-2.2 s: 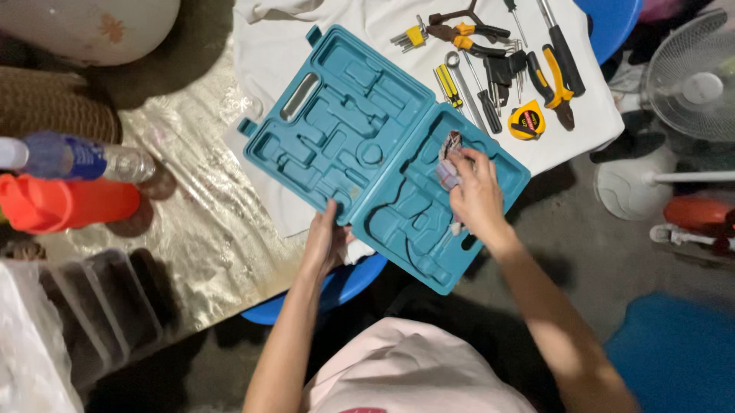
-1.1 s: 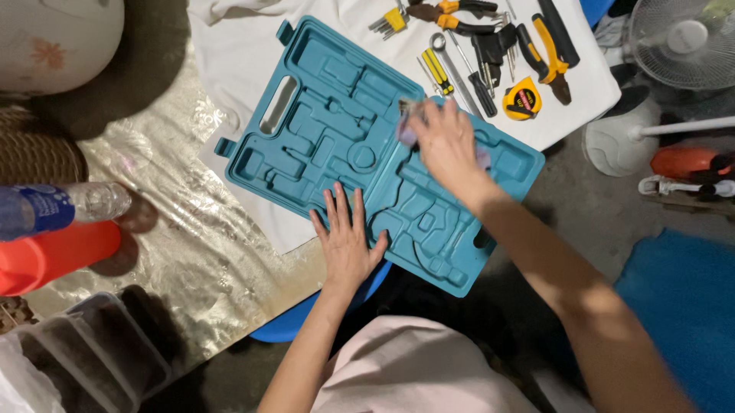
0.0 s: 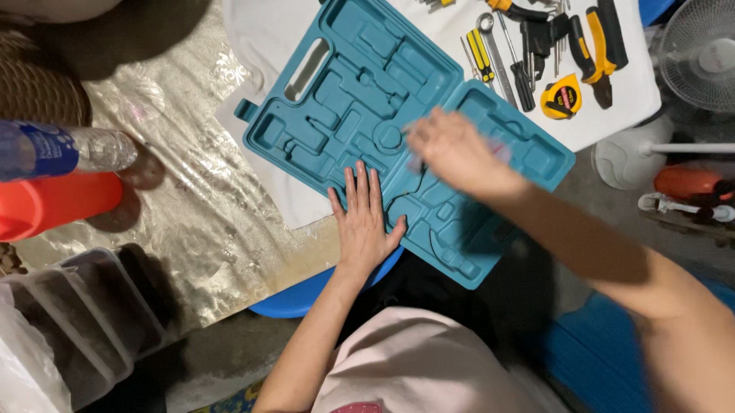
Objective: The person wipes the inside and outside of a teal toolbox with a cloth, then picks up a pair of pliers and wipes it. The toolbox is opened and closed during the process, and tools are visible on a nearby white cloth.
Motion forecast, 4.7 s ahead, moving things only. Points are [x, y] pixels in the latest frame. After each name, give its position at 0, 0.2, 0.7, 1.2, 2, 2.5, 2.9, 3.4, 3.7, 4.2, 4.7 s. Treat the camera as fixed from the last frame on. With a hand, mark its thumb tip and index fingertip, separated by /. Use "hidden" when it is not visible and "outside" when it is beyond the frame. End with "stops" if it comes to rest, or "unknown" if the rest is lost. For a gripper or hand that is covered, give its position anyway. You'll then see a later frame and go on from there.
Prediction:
teal plastic toolbox: [410, 140] [408, 140] [415, 136] [415, 136] [413, 132] [419, 134] [420, 137] [414, 137] [414, 136] [418, 138] [427, 162]
patterned wiping cloth: [454, 143] [451, 126] [429, 160] [445, 117] [472, 113] [496, 125] [485, 125] [490, 120] [531, 163] [541, 159] [547, 214]
left hand: [402, 217]/[369, 170] [402, 218]/[365, 172] [414, 215]/[358, 169] [412, 219]/[359, 170] [418, 192]/[406, 149] [403, 192]/[410, 153] [403, 191]/[408, 154] [399, 192]/[402, 153] [398, 191]/[401, 152] [359, 222]/[319, 194] [379, 209]/[376, 191]
right hand: [433, 139]/[420, 128] [424, 144]/[415, 127] [415, 171]/[405, 151] [435, 123]/[433, 112] [469, 114]/[467, 98] [499, 115]/[477, 111] [487, 129]/[471, 113] [503, 125]/[488, 100] [529, 170]/[535, 159] [549, 155]/[553, 115] [551, 188]/[551, 159]

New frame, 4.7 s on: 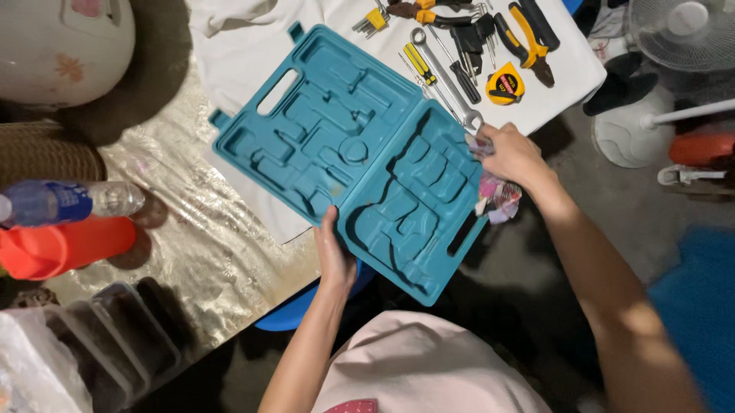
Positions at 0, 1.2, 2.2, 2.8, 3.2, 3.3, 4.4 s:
teal plastic toolbox: [367, 166] [717, 296] [651, 276] [645, 277] [656, 282] [657, 278] [671, 315]
patterned wiping cloth: [495, 184] hidden [642, 207] [687, 264] [653, 291] [617, 309] [697, 268]
left hand: [331, 212]/[332, 202] outside [619, 224]/[664, 220] [603, 223]/[656, 215] [623, 233]/[665, 221] [609, 229]/[662, 220] [635, 262]/[656, 243]
right hand: [488, 160]/[481, 136] [673, 232]/[668, 211] [648, 233]/[673, 204] [667, 292]/[671, 267] [652, 302]/[664, 277] [633, 315]/[641, 296] [687, 288]/[717, 264]

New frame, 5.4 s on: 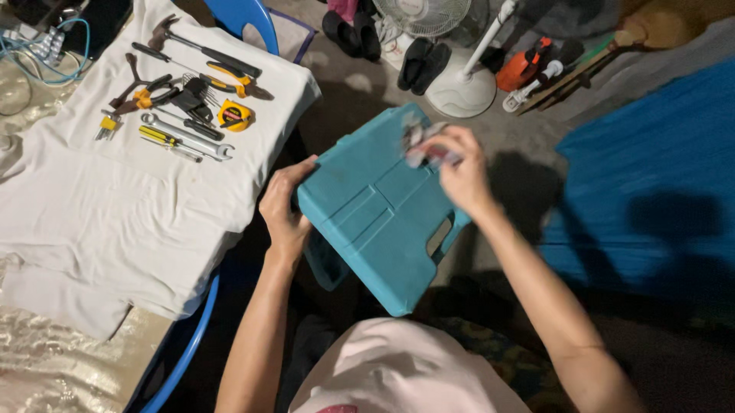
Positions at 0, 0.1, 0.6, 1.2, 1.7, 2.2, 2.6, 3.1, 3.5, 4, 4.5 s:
teal plastic toolbox: [379, 209] [378, 208] [376, 196] [366, 203] [247, 198] [243, 200] [232, 202] [224, 192] stops
patterned wiping cloth: [426, 145] [409, 156] [403, 181] [457, 164] [325, 137] [306, 136] [274, 125] [191, 227] [191, 161] [179, 193] [193, 224]
left hand: [321, 182]/[308, 166] [322, 183]/[309, 165] [319, 173]/[314, 143] [257, 182]/[244, 158] [143, 219]/[127, 206] [144, 249]/[140, 218] [200, 265]/[177, 264] [223, 262]/[205, 256] [225, 261]/[199, 257] [224, 261]/[202, 258] [221, 268]/[209, 260]
right hand: [445, 160]/[427, 145] [441, 164]/[423, 151] [433, 198]/[416, 180] [457, 150]/[428, 159] [324, 135]/[318, 151] [302, 139]/[299, 147] [273, 130]/[264, 119] [215, 256]/[174, 243] [197, 186]/[160, 166] [190, 217]/[154, 204] [212, 248]/[173, 233]

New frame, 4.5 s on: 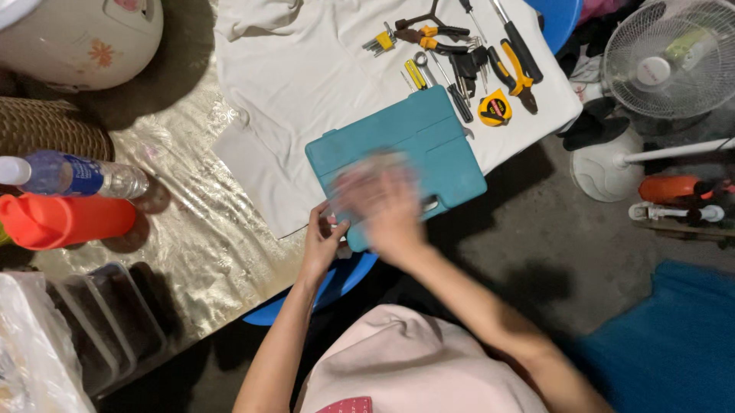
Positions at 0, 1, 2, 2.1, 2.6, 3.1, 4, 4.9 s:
teal plastic toolbox: [396, 166] [392, 173] [384, 182] [379, 182] [401, 159] [396, 159] [391, 159] [389, 174]
patterned wiping cloth: [371, 189] [458, 148] [465, 99] [453, 101] [370, 169] [391, 156] [467, 127] [430, 116]
left hand: [344, 225]/[333, 206] [348, 224]/[328, 201] [277, 197]/[286, 174] [295, 224]/[276, 165] [356, 208]/[308, 170] [355, 206]/[305, 169] [332, 160]/[308, 155] [300, 178]/[299, 166]
right hand: [367, 219]/[353, 188] [470, 169]/[475, 136] [477, 120]/[477, 95] [462, 110]/[462, 90] [381, 189]/[358, 157] [400, 164]/[380, 133] [468, 162]/[481, 125] [409, 133]/[404, 90]

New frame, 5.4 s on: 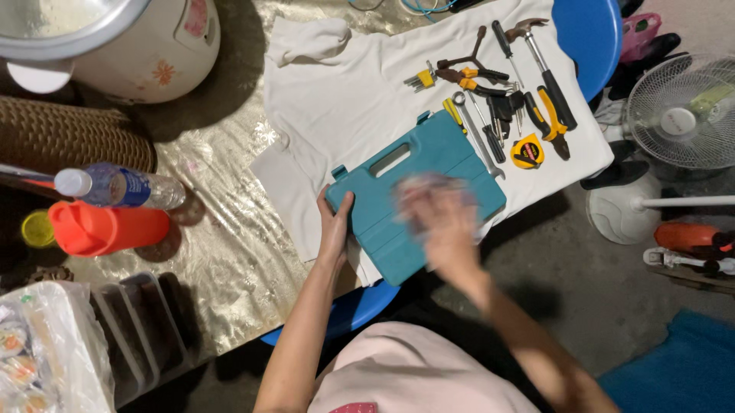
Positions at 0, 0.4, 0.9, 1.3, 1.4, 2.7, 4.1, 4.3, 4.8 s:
teal plastic toolbox: [415, 196] [412, 201] [414, 193] [414, 198] [414, 200] [438, 222] [421, 210] [420, 207] [410, 205]
patterned wiping cloth: [433, 204] [439, 153] [397, 219] [490, 175] [493, 169] [391, 209] [460, 196] [504, 192] [504, 187]
left hand: [349, 192]/[330, 185] [347, 196]/[328, 189] [344, 195]/[329, 190] [352, 200]/[332, 191] [359, 207]/[338, 189] [383, 216]/[385, 159] [361, 242]/[341, 184] [365, 240]/[344, 187] [359, 239]/[336, 191]
right hand: [430, 228]/[418, 195] [428, 173]/[422, 135] [387, 250]/[375, 215] [479, 204]/[484, 166] [488, 177]/[501, 152] [385, 242]/[387, 169] [441, 225]/[455, 179] [479, 212]/[493, 173] [486, 202]/[504, 167]

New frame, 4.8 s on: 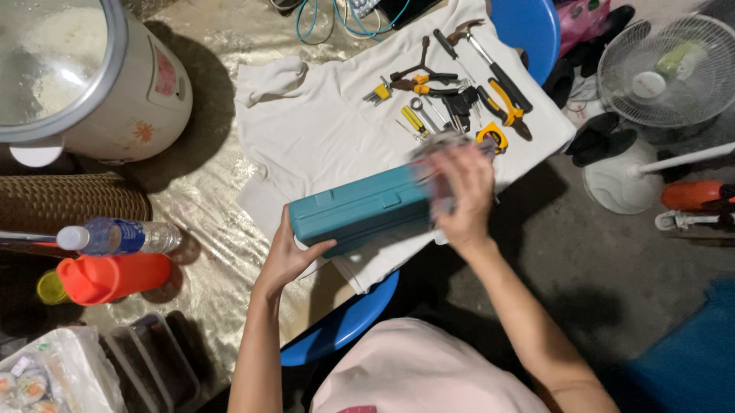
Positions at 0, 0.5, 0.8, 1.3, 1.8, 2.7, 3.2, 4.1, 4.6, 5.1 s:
teal plastic toolbox: [377, 206] [365, 192] [397, 191] [408, 208] [412, 207] [402, 206] [402, 205] [406, 206] [398, 173] [393, 161]
patterned wiping cloth: [448, 170] [464, 196] [442, 177] [460, 174] [453, 166] [454, 174] [457, 161] [486, 152] [377, 174] [409, 169]
left hand: [335, 246]/[308, 207] [307, 178]/[300, 165] [345, 168]/[336, 176] [351, 193]/[348, 194] [347, 195]/[351, 191] [334, 199]/[343, 191] [366, 200]/[333, 188] [330, 210]/[355, 209] [334, 202]/[320, 186] [335, 194]/[321, 185]
right hand: [438, 188]/[441, 151] [465, 191]/[457, 205] [436, 199]/[458, 170] [440, 168]/[469, 141] [433, 170]/[441, 139] [436, 184]/[442, 154] [445, 167]/[454, 137] [484, 165]/[492, 135] [360, 210]/[354, 171] [405, 193]/[403, 170]

